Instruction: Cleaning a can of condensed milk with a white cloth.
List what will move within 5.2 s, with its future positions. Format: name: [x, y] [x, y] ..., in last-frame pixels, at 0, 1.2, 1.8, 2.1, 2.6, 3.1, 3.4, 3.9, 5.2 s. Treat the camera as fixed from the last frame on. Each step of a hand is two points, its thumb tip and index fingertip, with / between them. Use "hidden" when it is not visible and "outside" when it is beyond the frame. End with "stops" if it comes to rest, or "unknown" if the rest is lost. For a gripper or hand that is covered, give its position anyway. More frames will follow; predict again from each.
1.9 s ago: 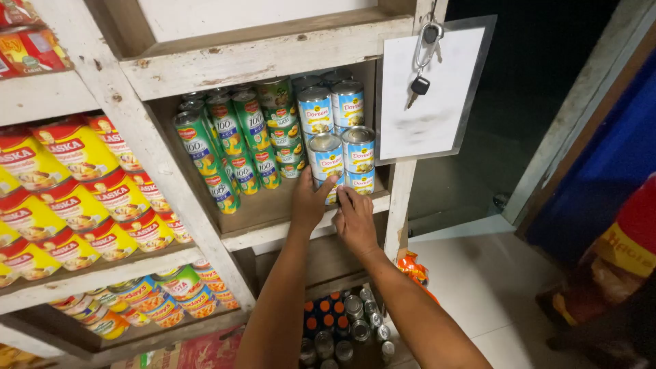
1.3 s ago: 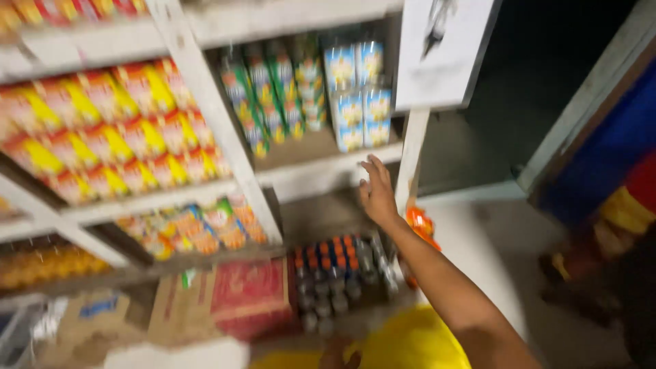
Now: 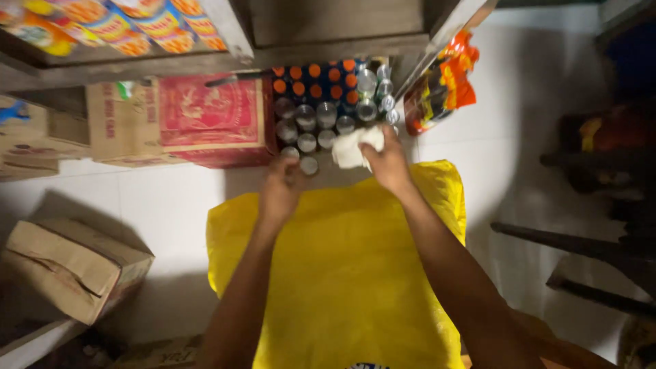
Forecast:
condensed milk can with blue and white label: [327, 139] [339, 122] [336, 113] [327, 197] [336, 213] [337, 217] [332, 217] [322, 225] [334, 213]
white cloth: [356, 148] [361, 129] [356, 91] [334, 180] [323, 205] [347, 202] [346, 223] [370, 243] [366, 217]
left hand: [301, 177]/[294, 162] [334, 129]/[333, 112] [335, 121]/[324, 96] [317, 171]/[331, 172] [315, 191]/[327, 188] [311, 197]/[331, 193] [319, 201]/[324, 192] [293, 211]/[314, 190] [305, 189]/[326, 192]
right hand: [359, 147]/[374, 128] [359, 135]/[361, 125] [363, 106]/[362, 86] [328, 192]/[340, 183] [321, 216]/[322, 198] [347, 203]/[350, 187] [336, 225]/[342, 206] [376, 239]/[381, 220] [365, 205]/[366, 191]

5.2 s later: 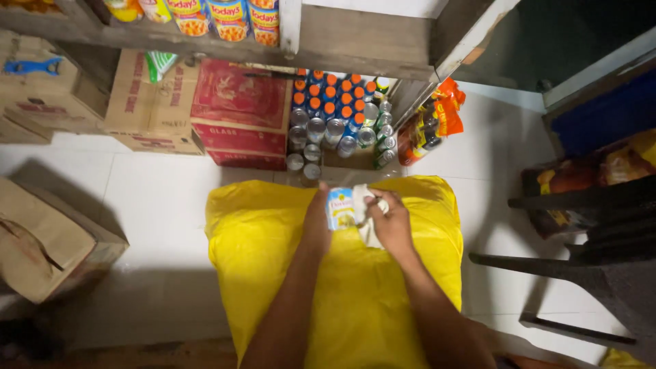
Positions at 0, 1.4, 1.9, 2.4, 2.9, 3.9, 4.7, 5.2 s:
condensed milk can with blue and white label: [341, 208] hidden [330, 203] [327, 195] [328, 198] [331, 210] [335, 210] [342, 209]
white cloth: [368, 213] [325, 202] [343, 193] [335, 215] [340, 216] [347, 206] [352, 222] [375, 203]
right hand: [369, 202]/[370, 192] [323, 220]/[327, 200] [333, 216]/[343, 185] [326, 229]/[330, 212] [340, 208]/[340, 217] [339, 200]/[343, 185] [352, 205]/[355, 198] [380, 181]/[381, 183]

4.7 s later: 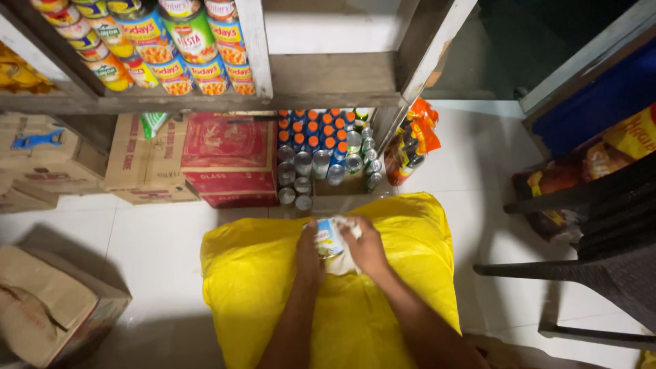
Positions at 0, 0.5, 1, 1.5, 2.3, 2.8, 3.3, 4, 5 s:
condensed milk can with blue and white label: [327, 239] [332, 237] [316, 231] [337, 239] [323, 233] [327, 247] [328, 245] stops
white cloth: [344, 248] [364, 226] [336, 241] [357, 212] [330, 249] [334, 237] [330, 244] [347, 227] [344, 229]
left hand: [310, 221]/[319, 225] [311, 222]/[322, 224] [311, 218]/[304, 217] [348, 236]/[326, 218] [314, 217]/[326, 228] [317, 218]/[328, 228] [311, 219]/[329, 221] [317, 220]/[325, 228] [316, 221]/[322, 225]
right hand: [341, 231]/[344, 224] [365, 204]/[368, 205] [334, 237]/[338, 226] [354, 206]/[356, 208] [322, 260]/[323, 245] [329, 249]/[333, 237] [320, 255]/[328, 245] [339, 227]/[343, 211] [337, 224]/[340, 218]

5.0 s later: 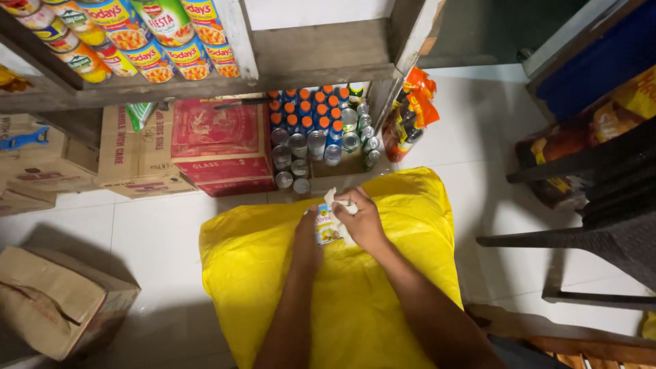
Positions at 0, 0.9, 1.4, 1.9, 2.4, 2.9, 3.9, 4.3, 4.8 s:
white cloth: [341, 212] [333, 216] [353, 194] [328, 212] [348, 198] [338, 209] [339, 209] [343, 194] [341, 213]
left hand: [312, 206]/[320, 209] [310, 204]/[320, 207] [330, 209]/[334, 213] [303, 199]/[316, 206] [316, 205]/[324, 206] [304, 206]/[317, 210] [316, 207]/[320, 207] [300, 206]/[318, 206] [319, 212]/[322, 207]
right hand: [334, 208]/[336, 202] [328, 218]/[326, 212] [348, 192]/[357, 171] [327, 215]/[325, 205] [345, 196]/[347, 187] [332, 210]/[333, 200] [330, 211]/[329, 195] [337, 198]/[339, 184] [333, 213]/[335, 200]

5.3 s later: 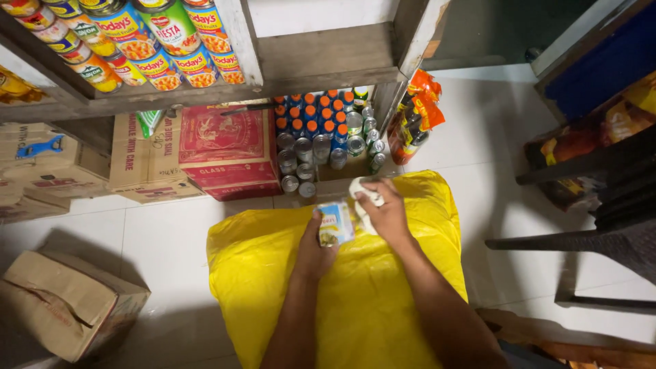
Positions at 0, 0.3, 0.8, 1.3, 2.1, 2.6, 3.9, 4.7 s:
condensed milk can with blue and white label: [334, 223] [320, 214] [333, 227] [316, 215] [316, 226] stops
white cloth: [364, 199] [332, 235] [345, 203] [330, 232] [337, 228] [323, 241] [350, 211] [332, 219]
left hand: [317, 212]/[328, 218] [305, 210]/[315, 215] [316, 209]/[328, 206] [306, 205]/[306, 209] [298, 203]/[312, 212] [294, 212]/[306, 208] [285, 212]/[305, 207] [299, 212]/[316, 210]
right hand: [357, 196]/[361, 187] [323, 243]/[321, 232] [338, 212]/[344, 198] [324, 239]/[323, 226] [327, 221]/[329, 208] [312, 249]/[313, 240] [341, 202]/[348, 195] [322, 221]/[327, 207]

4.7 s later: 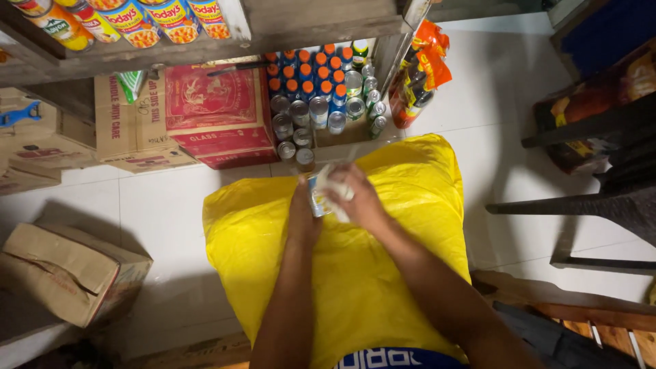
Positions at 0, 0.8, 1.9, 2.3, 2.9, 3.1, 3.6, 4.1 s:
white cloth: [334, 190] [322, 210] [341, 184] [328, 208] [345, 176] [351, 193] [325, 203] [345, 192]
left hand: [299, 182]/[318, 180] [293, 178]/[316, 184] [295, 180]/[311, 180] [295, 179]/[315, 180] [300, 185]/[313, 184] [319, 200]/[316, 179] [302, 184]/[315, 184] [304, 180]/[310, 178]
right hand: [324, 191]/[329, 177] [313, 216]/[312, 205] [327, 185]/[336, 170] [315, 219]/[317, 207] [336, 177]/[342, 167] [341, 190]/[343, 177] [314, 221]/[316, 211] [335, 191]/[336, 181]

